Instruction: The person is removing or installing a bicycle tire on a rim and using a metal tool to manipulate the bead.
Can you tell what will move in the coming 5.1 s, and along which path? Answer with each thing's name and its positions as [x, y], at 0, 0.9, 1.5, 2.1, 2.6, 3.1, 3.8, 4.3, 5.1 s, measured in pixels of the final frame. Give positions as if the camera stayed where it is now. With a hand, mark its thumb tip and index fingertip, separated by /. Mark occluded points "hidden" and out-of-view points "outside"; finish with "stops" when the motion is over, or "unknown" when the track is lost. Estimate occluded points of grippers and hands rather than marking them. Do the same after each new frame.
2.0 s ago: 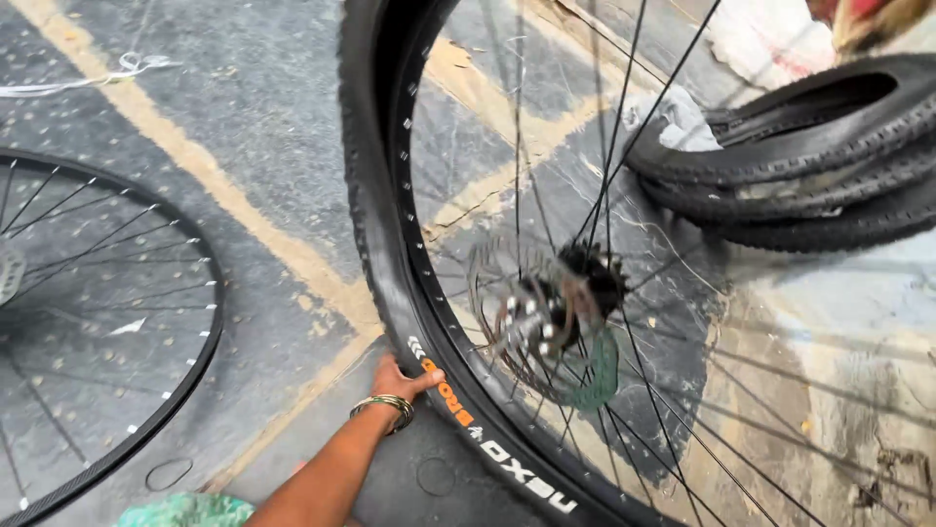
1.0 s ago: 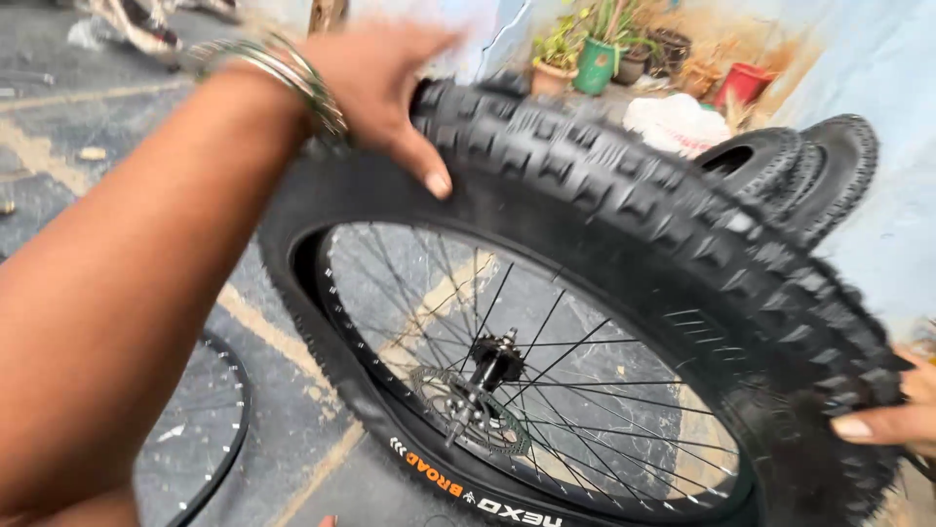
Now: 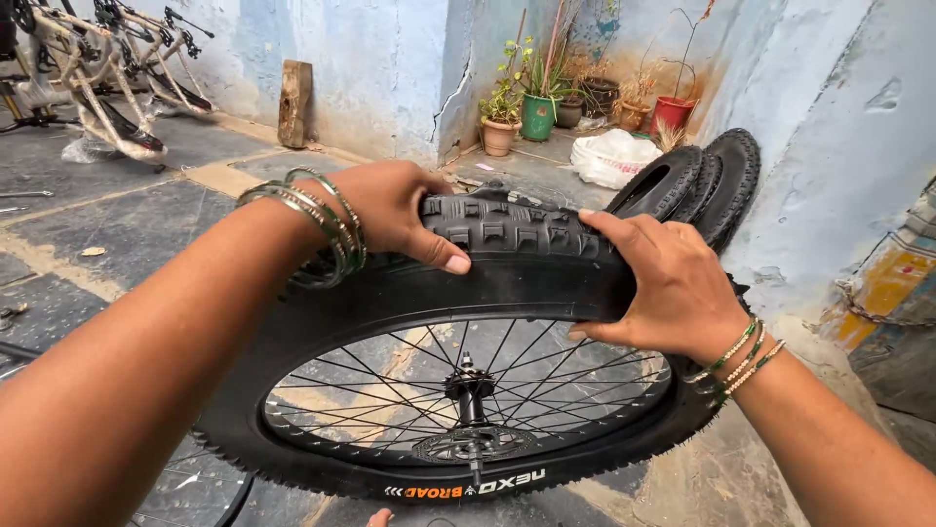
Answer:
bicycle wheel with fat black knobby tire: [468, 384] [460, 387] [447, 406] [452, 400] [478, 387] [489, 378] [504, 381] [511, 374] [523, 363]
left hand: [443, 278]/[438, 206] [275, 369]/[291, 248] [299, 369]/[330, 344] [269, 392]/[302, 324] [305, 401]/[320, 381] [328, 399]/[334, 378] [346, 468]/[281, 434] [347, 472]/[269, 462] [317, 457]/[198, 404]
right hand: [578, 335]/[589, 209] [625, 329]/[635, 236] [551, 368]/[578, 242] [511, 332]/[490, 209] [526, 387]/[556, 364] [349, 399]/[349, 378] [369, 369]/[381, 403] [373, 361]/[388, 401] [395, 347]/[391, 370]

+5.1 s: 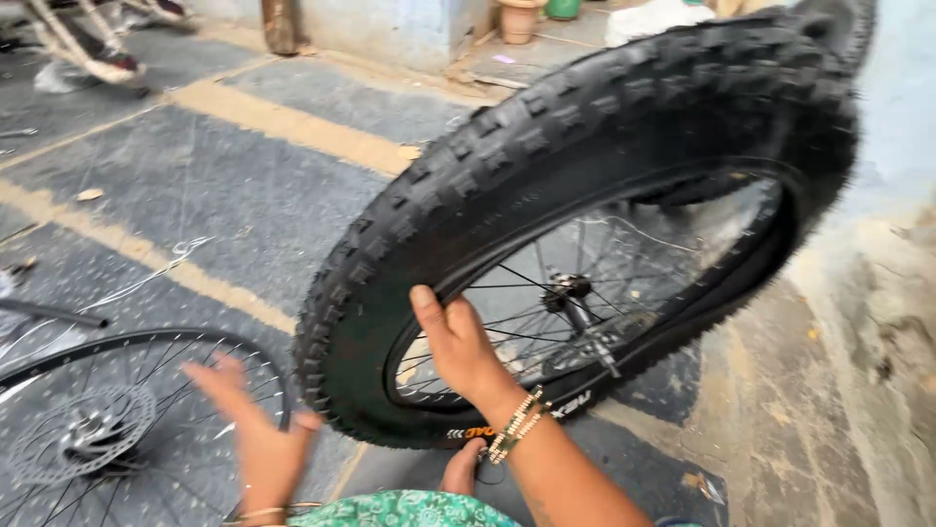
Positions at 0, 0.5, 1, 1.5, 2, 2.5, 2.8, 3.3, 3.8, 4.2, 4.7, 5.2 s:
bicycle wheel with fat black knobby tire: [570, 297] [603, 301] [596, 295] [571, 311] [611, 314] [613, 320] [588, 328] [601, 338] [576, 331] [596, 335] [586, 338] [563, 330]
left hand: [346, 410]/[211, 361] [588, 188]/[574, 65] [570, 193]/[557, 105] [567, 200]/[555, 93] [635, 203]/[647, 77] [621, 221]/[628, 114] [629, 218]/[637, 122] [637, 217]/[654, 107] [547, 248]/[634, 162] [505, 230]/[562, 153] [452, 276]/[489, 125] [433, 226]/[413, 165]
right hand: [418, 289]/[416, 312] [418, 306]/[432, 342] [621, 198]/[602, 213] [614, 186]/[615, 168] [527, 233]/[536, 208] [680, 246]/[621, 234] [636, 241]/[602, 218] [679, 225]/[639, 212] [639, 215]/[609, 202] [682, 293]/[737, 248] [733, 252]/[784, 108] [745, 249]/[749, 141]

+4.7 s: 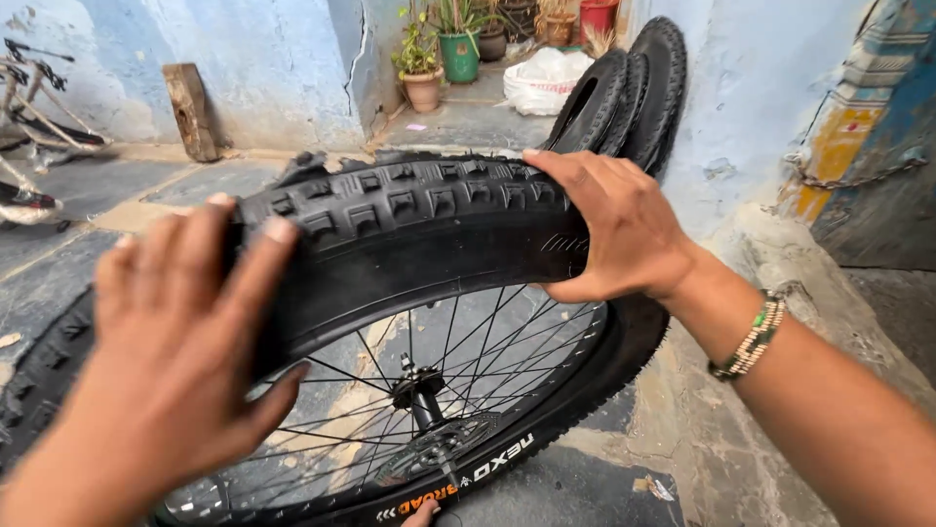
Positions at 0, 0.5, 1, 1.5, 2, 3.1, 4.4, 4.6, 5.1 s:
bicycle wheel with fat black knobby tire: [420, 392] [407, 387] [407, 401] [362, 408] [330, 424] [241, 476] [222, 487] [223, 483] [208, 498]
left hand: [279, 359]/[264, 214] [254, 312]/[237, 254] [363, 353]/[351, 134] [374, 305]/[396, 249] [268, 321]/[315, 259] [310, 359]/[305, 321] [282, 350]/[252, 331] [278, 343]/[261, 331] [262, 353]/[239, 335]
right hand: [547, 279]/[532, 152] [557, 274]/[538, 179] [569, 307]/[555, 288] [502, 351]/[579, 215] [509, 319]/[518, 220] [398, 331]/[418, 248] [387, 335]/[375, 198] [405, 340]/[378, 186] [446, 326]/[506, 226]

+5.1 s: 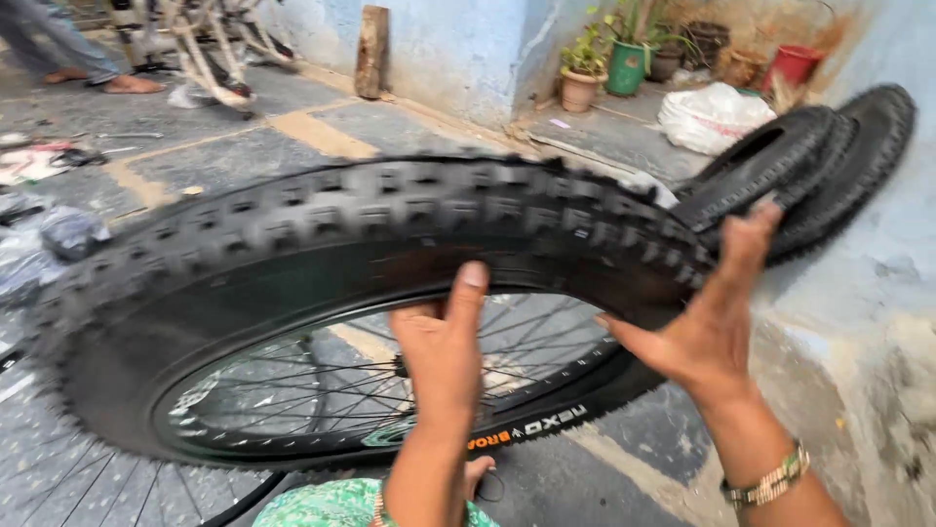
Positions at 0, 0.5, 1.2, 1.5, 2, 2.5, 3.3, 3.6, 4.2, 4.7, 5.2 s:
bicycle wheel with fat black knobby tire: [401, 366] [368, 367] [347, 387] [346, 379] [345, 386] [359, 382] [358, 381] [358, 381] [350, 380] [347, 381] [336, 377]
left hand: [475, 269]/[454, 250] [310, 249]/[298, 233] [460, 304]/[457, 275] [464, 264]/[476, 238] [463, 256]/[473, 242] [435, 259]/[448, 242] [538, 302]/[531, 286] [537, 297]/[526, 285] [533, 362]/[516, 333] [554, 345]/[540, 320] [540, 321]/[525, 316]
right hand: [612, 307]/[740, 227] [538, 292]/[567, 190] [491, 278]/[517, 189] [489, 281]/[520, 205] [512, 291]/[555, 209] [535, 320]/[599, 218] [550, 323]/[605, 226] [572, 334]/[601, 268] [545, 315]/[554, 293] [548, 311]/[561, 289] [561, 379]/[642, 300]

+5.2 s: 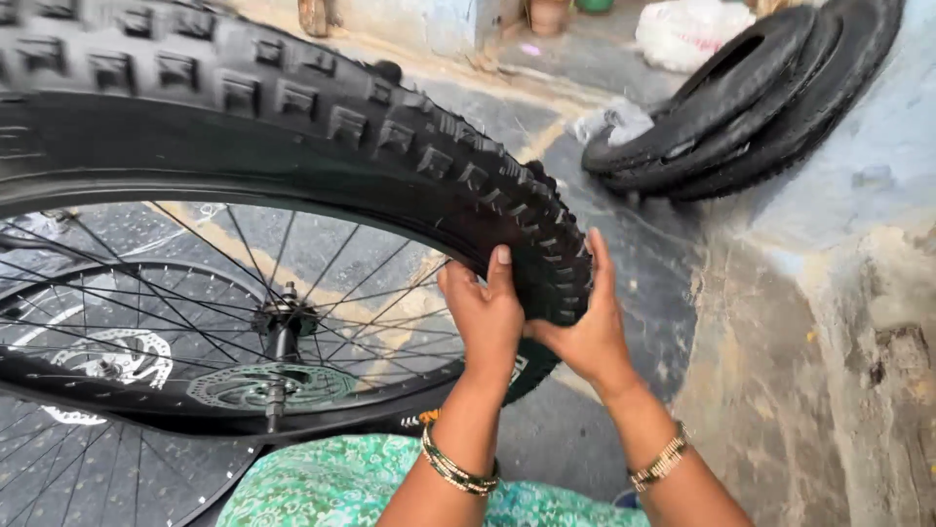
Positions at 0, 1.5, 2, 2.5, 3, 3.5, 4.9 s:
bicycle wheel with fat black knobby tire: [285, 322] [279, 342] [282, 346] [325, 315] [351, 291] [379, 299] [428, 262]
left hand: [503, 249]/[489, 246] [518, 330]/[516, 293] [535, 319]/[517, 293] [317, 355]/[291, 347] [220, 399]/[188, 415] [218, 394]/[198, 393] [340, 376]/[351, 385]
right hand: [524, 305]/[606, 214] [499, 328]/[612, 245] [517, 292]/[580, 252] [543, 259]/[564, 229] [597, 229]/[583, 215] [606, 268]/[598, 271] outside/[632, 524]

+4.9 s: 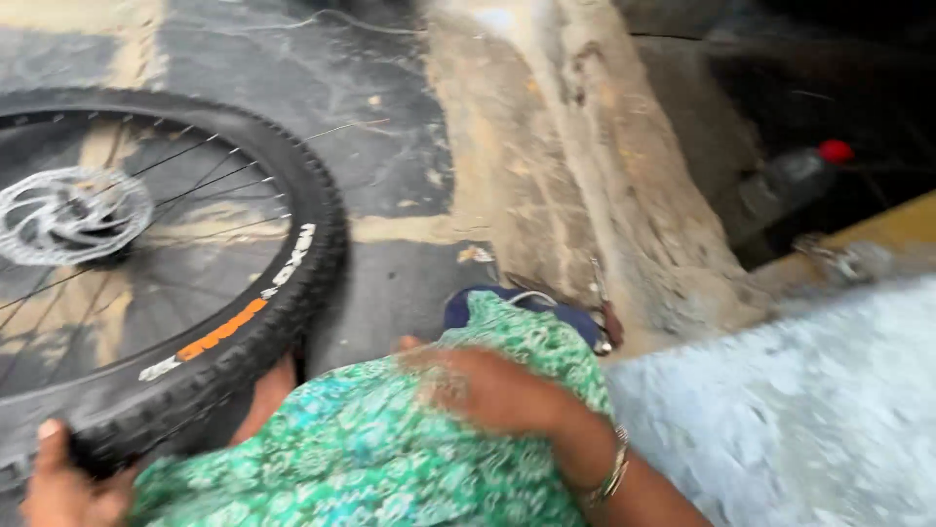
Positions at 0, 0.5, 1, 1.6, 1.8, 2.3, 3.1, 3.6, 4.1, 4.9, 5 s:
bicycle wheel with fat black knobby tire: [76, 220] [95, 193] [78, 251] [86, 305] [85, 306] [95, 299] [188, 256] [180, 241] [172, 233] [157, 231] [162, 228]
metal tire lever: hidden hidden hidden [495, 132] [786, 121] [449, 406] [88, 392] [4, 378] outside [112, 365] [125, 379]
left hand: [51, 420]/[89, 412] [138, 417]/[119, 429] [112, 458]/[96, 505] [280, 423]/[246, 479] [386, 477]/[387, 469] outside [10, 473]/outside [7, 431]/outside [8, 437]/outside [13, 460]/outside [87, 454]/[77, 512]
right hand: [425, 396]/[401, 362] [563, 245]/[566, 236] [622, 276]/[638, 268] [523, 211]/[523, 125] [783, 199]/[769, 199] [474, 446]/[460, 407] [163, 427]/[134, 388] [88, 361]/[62, 355] [56, 358]/[50, 361] [164, 354]/[139, 338] [168, 355]/[151, 345]

